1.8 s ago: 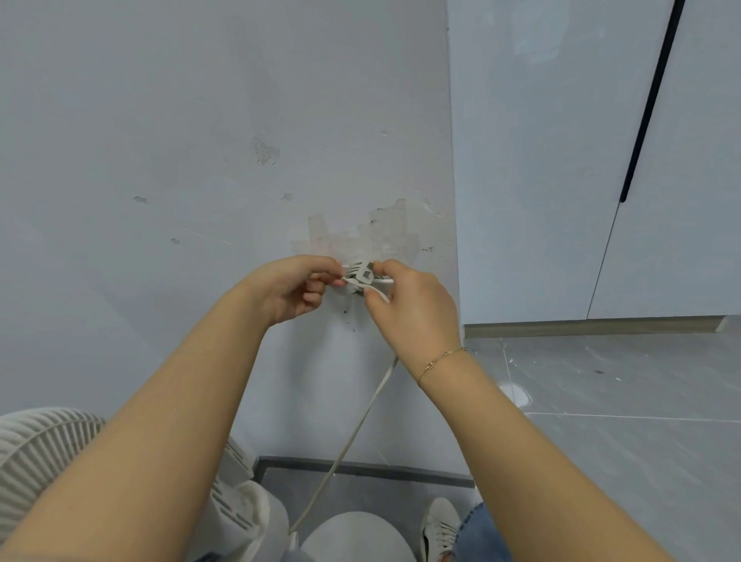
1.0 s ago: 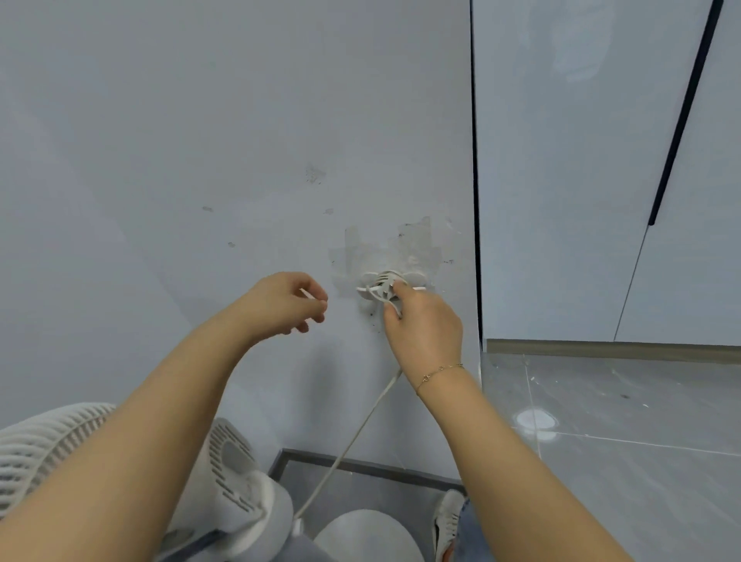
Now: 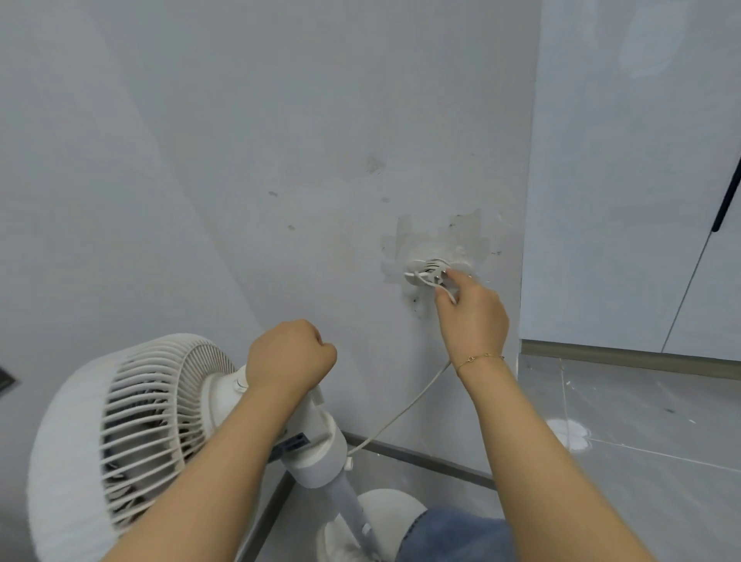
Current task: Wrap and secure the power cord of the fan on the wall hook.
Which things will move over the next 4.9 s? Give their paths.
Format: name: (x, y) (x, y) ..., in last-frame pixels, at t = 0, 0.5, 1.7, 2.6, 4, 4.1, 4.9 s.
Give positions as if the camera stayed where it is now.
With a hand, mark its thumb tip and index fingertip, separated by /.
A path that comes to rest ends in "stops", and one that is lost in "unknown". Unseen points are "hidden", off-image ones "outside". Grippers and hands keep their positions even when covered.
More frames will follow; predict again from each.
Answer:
white pedestal fan: (226, 419) (305, 359) (341, 341) stops
white power cord with plug: (435, 278) (438, 273) (440, 262) (444, 269) (432, 286) stops
left hand: (313, 348)/(309, 360) (367, 310)/(365, 317) (423, 253)/(424, 261) (424, 260)/(419, 265) (394, 276)/(400, 264) (395, 279)/(398, 271) (415, 303)/(409, 304)
right hand: (442, 285)/(441, 270) (441, 265)/(441, 261) (452, 247)/(448, 253) (484, 269)/(480, 279) (420, 325)/(417, 335) (418, 321)/(423, 339) (407, 313)/(403, 328)

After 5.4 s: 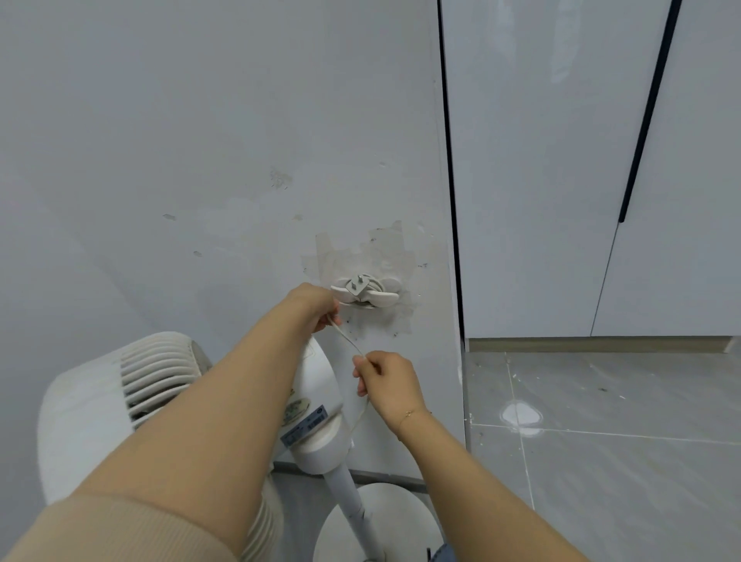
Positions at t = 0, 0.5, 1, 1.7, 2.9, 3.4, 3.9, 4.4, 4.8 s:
left hand: (327, 314)/(333, 314) (326, 311)/(321, 292) (321, 306)/(316, 280) (326, 293)/(322, 281) (330, 298)/(326, 277) (334, 293)/(332, 289) (319, 316)/(318, 314) (324, 309)/(327, 306) (339, 302)/(335, 303)
right hand: (359, 356)/(355, 379) (352, 358)/(350, 361) (351, 308)/(345, 281) (344, 336)/(342, 328) (335, 329)/(343, 325) (336, 335)/(345, 330) (336, 337)/(344, 329) (340, 337)/(341, 331) (336, 349)/(341, 316)

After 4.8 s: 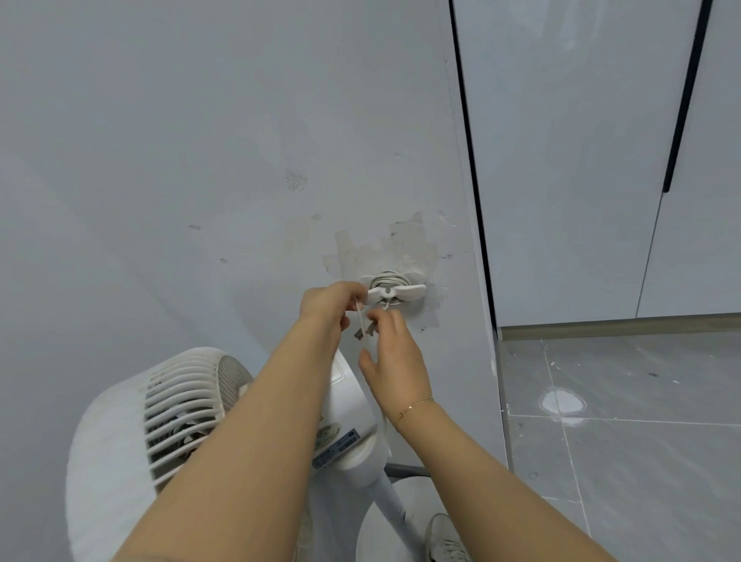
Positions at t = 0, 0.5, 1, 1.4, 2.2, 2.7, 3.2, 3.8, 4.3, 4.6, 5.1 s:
white power cord with plug: (386, 294) (385, 297) (389, 296) (395, 296) (402, 296) stops
left hand: (363, 300)/(359, 301) (357, 292)/(367, 300) (373, 301)/(367, 289) (380, 291)/(381, 283) (384, 284)/(374, 286) (378, 292)/(369, 293) (383, 291)/(373, 292) (379, 292)/(367, 291) (389, 277)/(380, 271) (393, 277)/(382, 275) (394, 284)/(382, 277)
right hand: (363, 347)/(366, 314) (383, 326)/(387, 303) (399, 314)/(409, 275) (403, 316)/(412, 285) (417, 316)/(422, 315) (417, 310)/(415, 323) (418, 310)/(409, 323) (419, 302)/(417, 315) (419, 292)/(423, 305) (423, 291)/(417, 305) (425, 302)/(411, 321)

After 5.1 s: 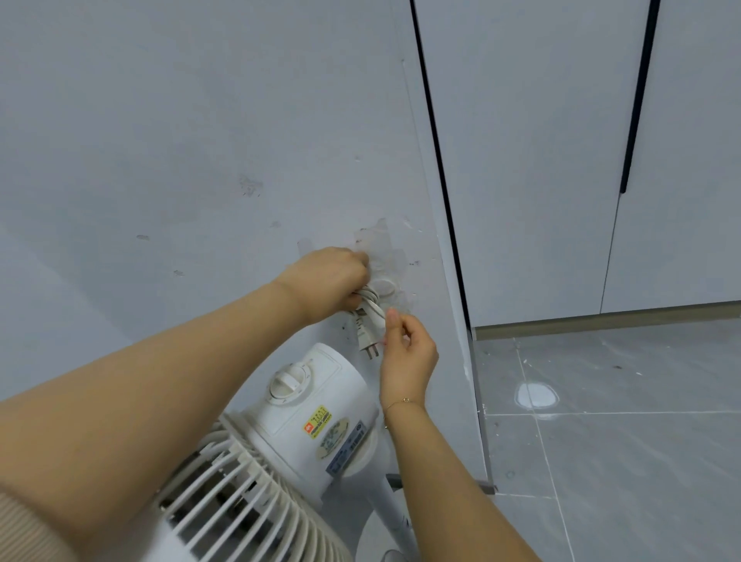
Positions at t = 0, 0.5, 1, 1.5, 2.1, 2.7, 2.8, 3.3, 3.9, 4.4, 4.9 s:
white power cord with plug: (368, 307) (367, 306) (368, 308) (367, 305) (365, 303) (363, 300) (362, 301) (361, 299) stops
left hand: (361, 293)/(349, 286) (361, 294)/(347, 287) (355, 292)/(344, 291) (363, 297)/(346, 293) (363, 290)/(347, 290) (355, 289)/(356, 285) (353, 289)/(358, 286) (349, 290)/(358, 283) (341, 313)/(355, 283) (341, 315)/(338, 303) (355, 315)/(347, 295)
right hand: (394, 311)/(379, 331) (376, 332)/(374, 324) (387, 324)/(384, 342) (387, 321)/(384, 324) (383, 316)/(380, 314) (353, 340)/(361, 348) (353, 341)/(367, 359) (357, 320)/(373, 342) (352, 300)/(350, 320) (353, 307)/(358, 326) (352, 299)/(357, 313)

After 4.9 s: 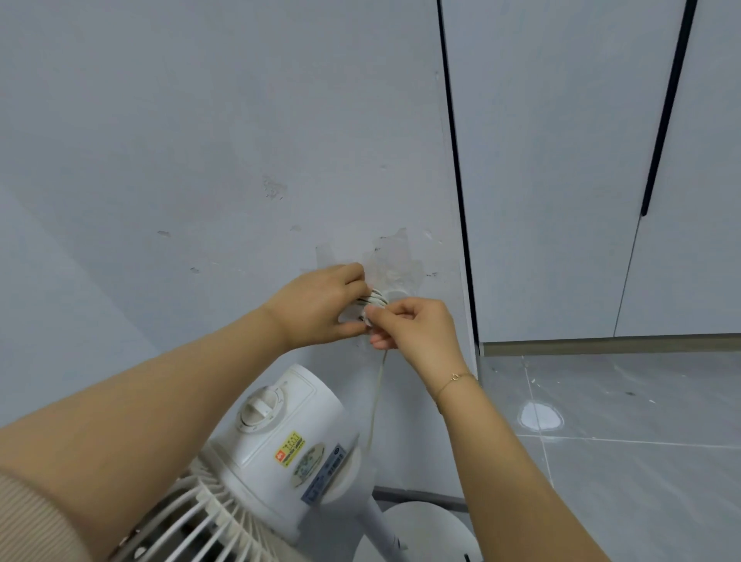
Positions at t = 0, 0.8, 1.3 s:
left hand: (369, 323)/(362, 303) (365, 303)/(359, 291) (362, 307)/(364, 287)
right hand: (368, 307)/(371, 322) (401, 325)/(396, 322) (400, 337)/(396, 326)

